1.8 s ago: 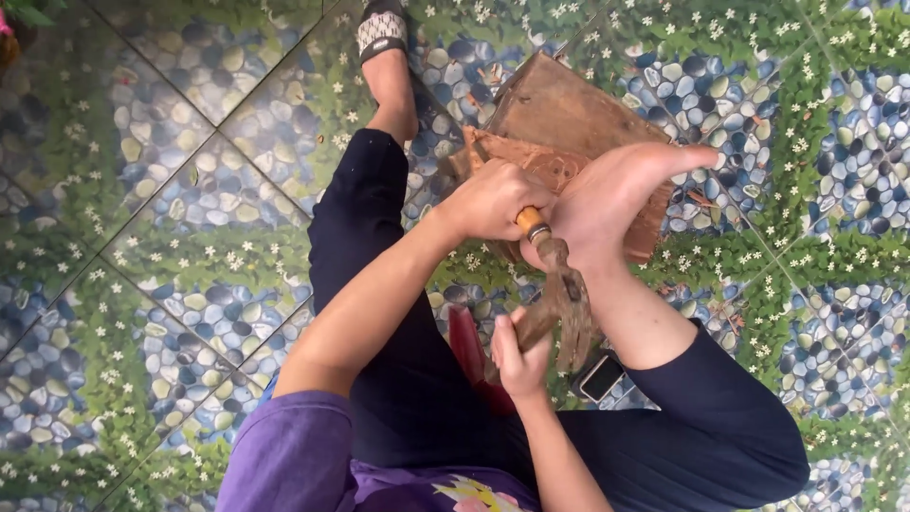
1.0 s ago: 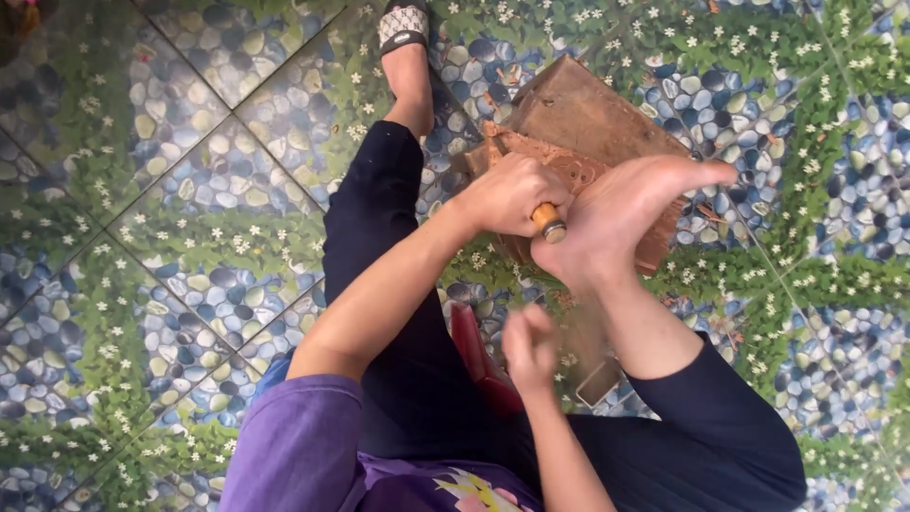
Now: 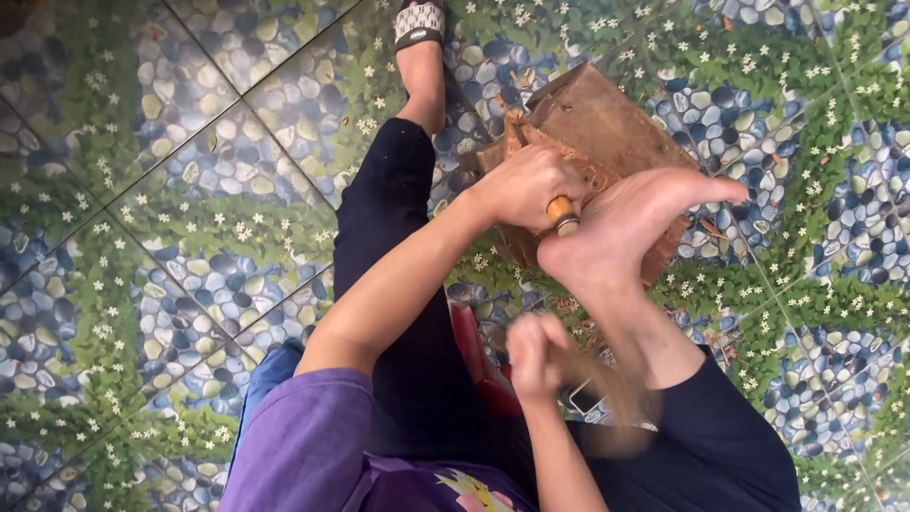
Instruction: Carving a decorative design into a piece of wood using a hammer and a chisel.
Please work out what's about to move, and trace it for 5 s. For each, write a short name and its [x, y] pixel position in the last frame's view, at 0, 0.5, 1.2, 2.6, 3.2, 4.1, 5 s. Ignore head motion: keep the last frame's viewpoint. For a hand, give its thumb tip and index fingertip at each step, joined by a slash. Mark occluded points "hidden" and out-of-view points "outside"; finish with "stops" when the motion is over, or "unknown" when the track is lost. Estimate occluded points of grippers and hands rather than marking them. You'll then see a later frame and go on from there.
claw hammer with wooden handle: [590, 373] [602, 366] [568, 301] [607, 335] [569, 271] [677, 367] [670, 380]
chisel with orange handle: [545, 183] [547, 174] [548, 167] [552, 147] [556, 139] [604, 108] [490, 77]
left hand: [562, 205]/[555, 207] [577, 202]/[565, 204] [576, 193]/[567, 192] [559, 173]/[550, 176] [563, 170]/[555, 169] [620, 120]/[618, 126] [528, 92]/[521, 86]
right hand: [530, 325]/[525, 355] [541, 314]/[531, 342] [524, 294]/[519, 329] [544, 297]/[539, 319] [517, 285]/[525, 315] [589, 348]/[588, 381] [587, 365]/[586, 401]

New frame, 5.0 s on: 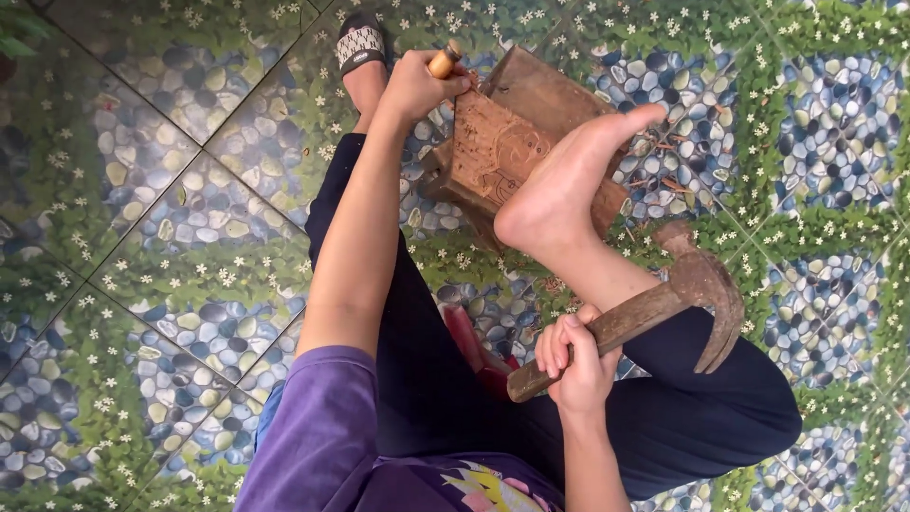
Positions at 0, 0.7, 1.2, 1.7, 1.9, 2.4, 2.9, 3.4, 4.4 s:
claw hammer with wooden handle: [643, 313] [654, 318] [642, 292] [666, 302] [653, 299] [614, 285] [663, 301] [659, 306] [551, 290]
chisel with orange handle: [431, 75] [413, 117] [426, 111] [395, 135] [397, 139] [399, 140] [496, 216] [485, 211] [486, 178]
carved reddish wooden board: [533, 171] [539, 194] [542, 191] [536, 191] [534, 190] [537, 191] [528, 187] stops
left hand: [469, 82]/[462, 79] [457, 140]/[438, 136] [468, 132]/[425, 119] [439, 165]/[435, 146] [441, 163]/[441, 146] [446, 158]/[426, 144] [547, 229]/[522, 237] [536, 215]/[505, 227] [527, 199]/[503, 197]
right hand: [566, 317]/[572, 350] [579, 320]/[585, 352] [570, 301]/[577, 331] [593, 304]/[600, 332] [585, 303]/[592, 334] [552, 294]/[562, 324] [598, 304]/[598, 327] [597, 307]/[597, 332] [506, 301]/[508, 338]

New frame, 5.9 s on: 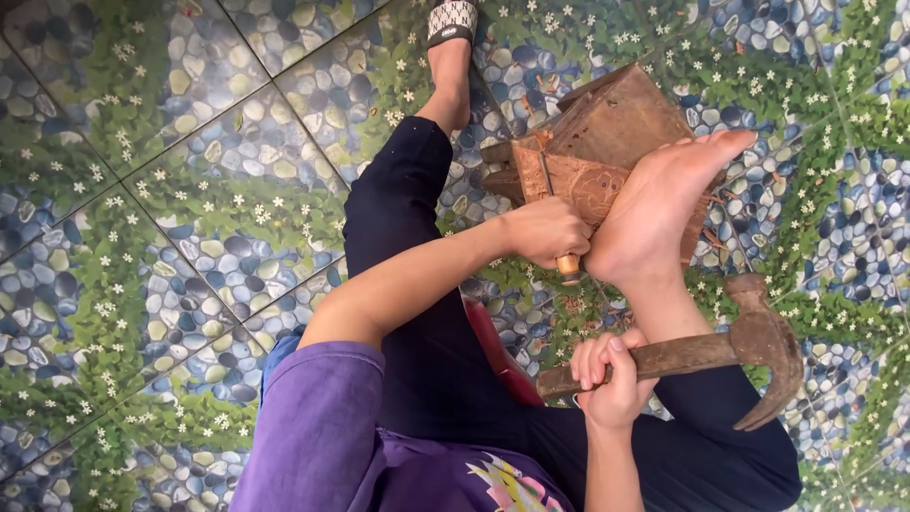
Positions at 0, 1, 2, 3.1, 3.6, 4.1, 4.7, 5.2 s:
claw hammer with wooden handle: [682, 356] [693, 360] [642, 324] [630, 321] [627, 328] [644, 328] [687, 351] [708, 343]
chisel with orange handle: [559, 223] [586, 210] [600, 194] [588, 201] [576, 205] [577, 206] [584, 185] [622, 187]
left hand: [567, 257]/[562, 252] [617, 233]/[604, 236] [632, 218]/[617, 216] [625, 223]/[609, 221] [609, 228]/[593, 225] [618, 227]/[594, 227] [617, 192]/[607, 202] [647, 203]/[647, 208]
right hand: [609, 339]/[608, 366] [621, 345]/[620, 370] [576, 327]/[572, 359] [576, 337]/[572, 369] [570, 330]/[567, 356] [584, 327]/[580, 350] [625, 341]/[625, 366] [639, 334]/[639, 356]

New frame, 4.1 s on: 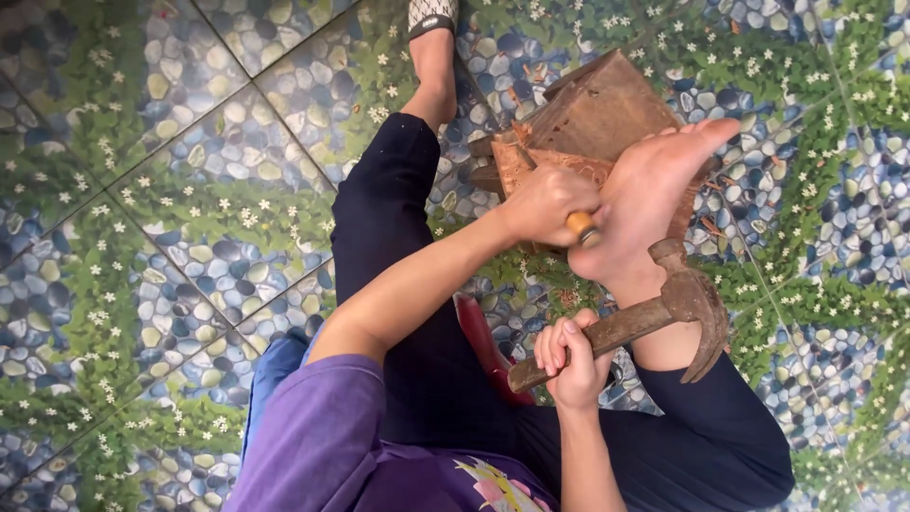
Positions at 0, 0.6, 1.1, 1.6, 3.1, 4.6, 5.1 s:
claw hammer with wooden handle: [628, 324] [673, 347] [694, 339] [703, 353] [716, 378] [691, 331] [697, 299]
chisel with orange handle: [559, 199] [564, 177] [605, 177] [491, 123] [503, 115] [477, 123] [450, 79]
left hand: [601, 220]/[577, 221] [598, 184]/[588, 195] [631, 194]/[632, 199] [558, 145]/[533, 120] [531, 123]/[540, 110] [505, 139]/[495, 135] [479, 74]/[479, 53]
right hand: [567, 324]/[563, 348] [609, 337]/[610, 363] [624, 329]/[624, 352] [641, 341]/[638, 365] [641, 361]/[640, 390] [619, 325]/[621, 351] [625, 298]/[632, 321]

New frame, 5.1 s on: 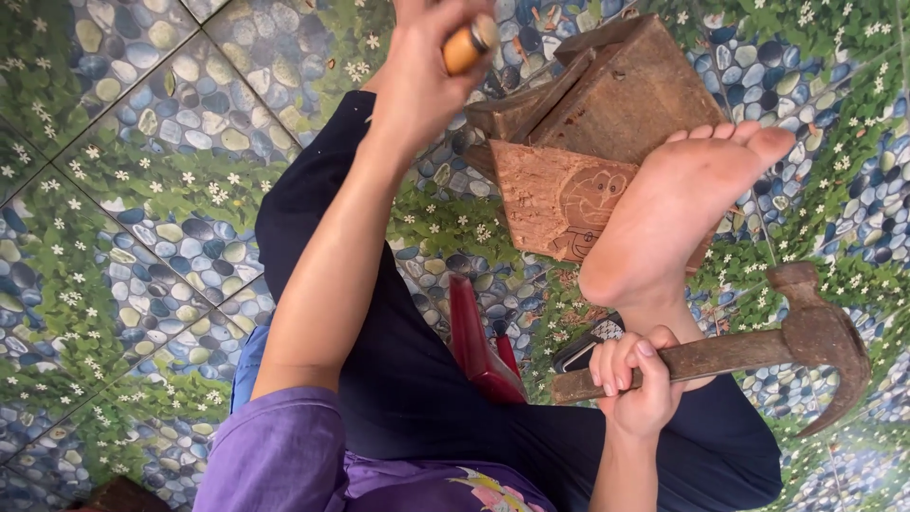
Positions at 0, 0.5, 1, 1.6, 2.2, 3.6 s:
claw hammer with wooden handle: [718, 356] [774, 341] [767, 328] [743, 328] [743, 322] [732, 329]
chisel with orange handle: [438, 68] [454, 133] [466, 137] [481, 165] [550, 169] [525, 217]
left hand: [475, 60]/[475, 35] [510, 149]/[473, 145] [538, 161]/[533, 110] [510, 120]/[506, 146] [567, 119]/[541, 165] [544, 186]/[557, 192]
right hand: [635, 342]/[641, 370] [724, 323]/[711, 347] [730, 314]/[712, 332] [710, 306]/[691, 323] stops

